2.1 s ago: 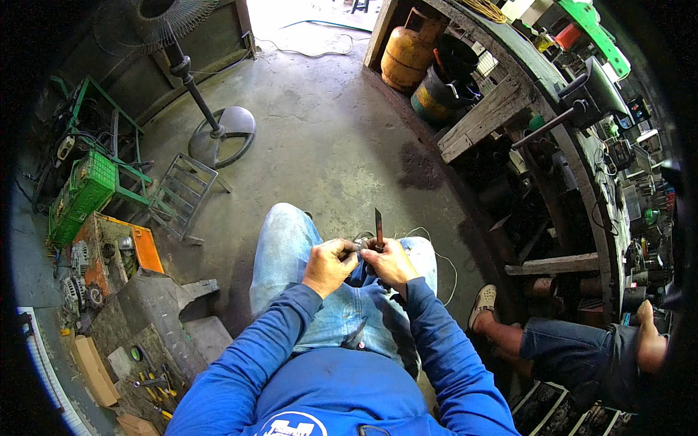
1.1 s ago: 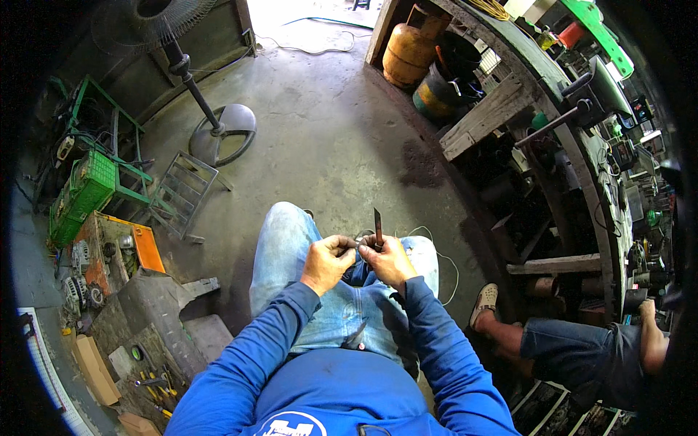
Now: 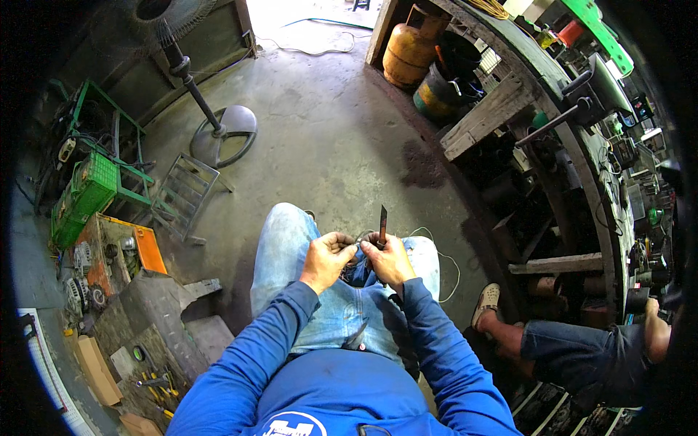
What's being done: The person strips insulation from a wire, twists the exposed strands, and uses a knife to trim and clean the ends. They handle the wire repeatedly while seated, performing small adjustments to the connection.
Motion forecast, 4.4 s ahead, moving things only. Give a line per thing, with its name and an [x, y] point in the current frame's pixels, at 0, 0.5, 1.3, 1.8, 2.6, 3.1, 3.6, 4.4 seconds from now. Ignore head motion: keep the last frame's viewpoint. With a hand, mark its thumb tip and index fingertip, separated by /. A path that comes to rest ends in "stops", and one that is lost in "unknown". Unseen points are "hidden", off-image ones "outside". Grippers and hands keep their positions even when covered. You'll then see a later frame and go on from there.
thin pale green wire: [446, 257] [445, 257] [444, 255] [446, 255] [445, 253] [443, 245] [439, 244] [439, 240]
left hand: [353, 248]/[353, 243] [353, 243]/[354, 240] [348, 238]/[350, 237] [344, 234]/[349, 235] [343, 237]/[347, 233] [346, 240]/[341, 231] [350, 241]/[351, 240] [349, 246]/[351, 245]
right hand: [361, 244]/[360, 246] [364, 239]/[365, 239] [362, 238]/[362, 240] [365, 238]/[366, 238] [362, 239]/[363, 235] [366, 242]/[367, 244] [368, 244]/[374, 242] [362, 251]/[365, 245]

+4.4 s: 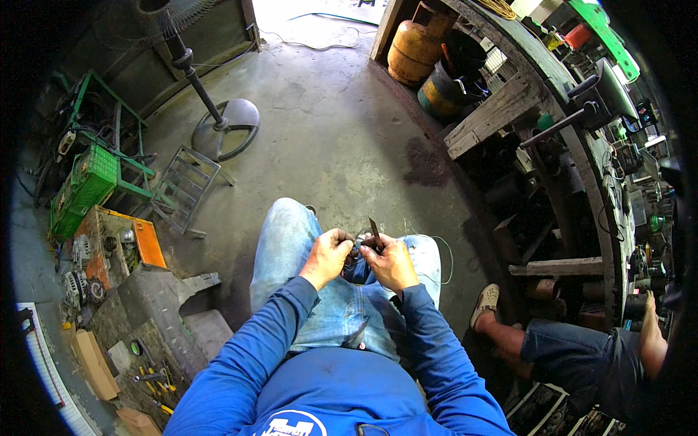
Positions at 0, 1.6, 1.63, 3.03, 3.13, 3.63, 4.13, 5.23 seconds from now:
knife with reddish-brown handle: [376, 234] [371, 248] [371, 247] [384, 233] [389, 230] [376, 234] [374, 245] [368, 256]
left hand: [350, 243]/[352, 242] [361, 254]/[363, 250] [359, 252]/[362, 248] [361, 247]/[363, 245] [358, 245]/[360, 244] [355, 239]/[358, 239] [358, 241]/[361, 242] [363, 257]/[365, 259]

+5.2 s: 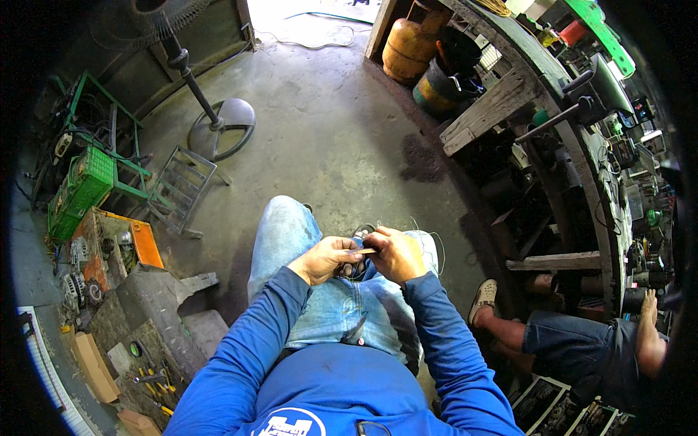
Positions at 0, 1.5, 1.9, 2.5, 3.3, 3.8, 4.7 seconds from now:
knife with reddish-brown handle: [365, 252] hidden hidden [420, 267] hidden hidden hidden
thin pale green wire: [437, 237] [489, 292] [471, 321] [373, 270] [438, 251] [358, 274] [367, 206]
black cylindrical electrical part with metal tip: hidden hidden hidden [377, 250] [360, 250] [352, 250] [357, 243]
left hand: [360, 253]/[363, 255] [344, 233]/[345, 231] [355, 237]/[359, 234] [353, 234]/[357, 232] [354, 236]/[357, 235] [355, 236]/[358, 233] [350, 232]/[356, 228]

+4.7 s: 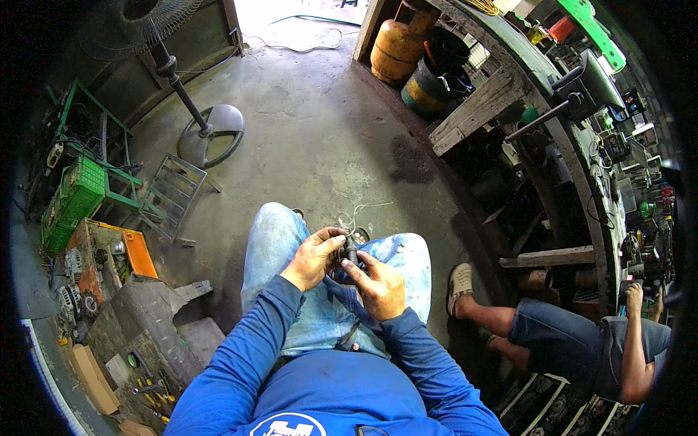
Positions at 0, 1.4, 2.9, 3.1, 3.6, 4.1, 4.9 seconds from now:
knife with reddish-brown handle: hidden [408, 272] [370, 253] [352, 247] [183, 234] hidden hidden
thin pale green wire: [357, 210] [359, 223] [358, 238] [349, 248] [248, 203] [191, 252] [195, 278]
black cylindrical electrical part with metal tip: [348, 249] [365, 249] [325, 232] [312, 229] [104, 238] hidden hidden
left hand: [341, 238]/[347, 233] [352, 249]/[351, 240] [348, 242]/[350, 237] [330, 229]/[333, 229] [125, 232]/[130, 219] unknown
right hand: [359, 277]/[346, 261] [392, 261]/[387, 253] [366, 260]/[357, 250] [359, 260]/[357, 260] [383, 244]/[378, 246] [352, 250]/[356, 242] [374, 227]/[369, 231]

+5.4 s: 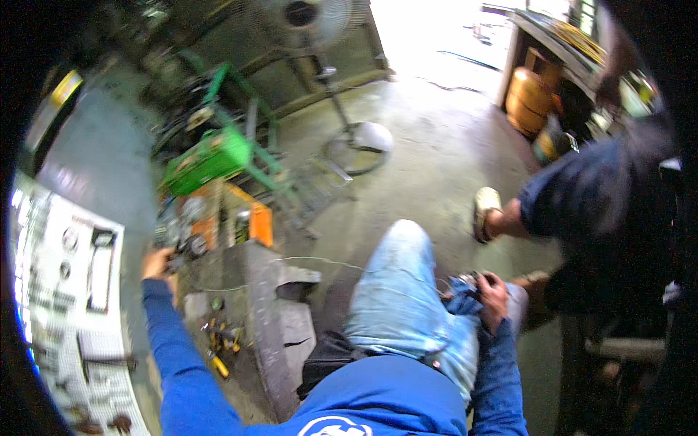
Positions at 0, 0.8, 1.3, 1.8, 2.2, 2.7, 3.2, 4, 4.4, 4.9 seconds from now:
thin pale green wire: [316, 259] [334, 264] [441, 282] [403, 274] [400, 296] [355, 251] [411, 293] [414, 292] stops
left hand: [168, 248]/[169, 251] [222, 284]/[208, 278] [400, 264]/[394, 249] [380, 272]/[382, 265] [389, 305]/[386, 297] [291, 244]/[287, 240] [414, 294]/[408, 286] [407, 294]/[409, 297] [411, 294]/[410, 289] [412, 291]/[411, 297]
right hand: [479, 274]/[476, 276] [475, 275]/[473, 279] [480, 276]/[477, 278] [427, 290]/[434, 268] [410, 298]/[416, 296] [438, 285]/[439, 281] [415, 295]/[420, 287] [419, 295]/[422, 289] [418, 298]/[416, 295] [427, 292]/[430, 290]

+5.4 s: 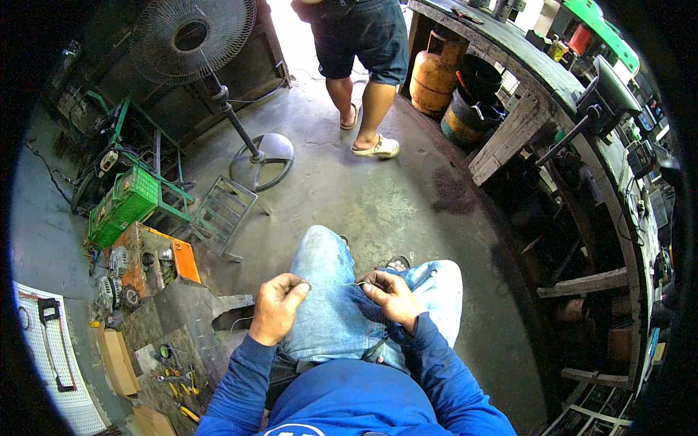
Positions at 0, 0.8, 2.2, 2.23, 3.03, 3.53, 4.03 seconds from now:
thin pale green wire: [333, 284] [328, 289] [282, 271] [291, 276] [282, 310] [272, 346] [257, 346]
left hand: [307, 287]/[308, 289] [315, 296]/[307, 293] [195, 261]/[191, 260] [202, 264]/[197, 262] [145, 253]/[139, 255] [110, 259]/[107, 263] [106, 252]/[106, 255]
right hand: [362, 288]/[363, 288] [340, 290]/[343, 282] [507, 281]/[508, 279] [508, 292]/[511, 290] [537, 352]/[541, 353] [571, 343]/[574, 344] [584, 342]/[587, 346]

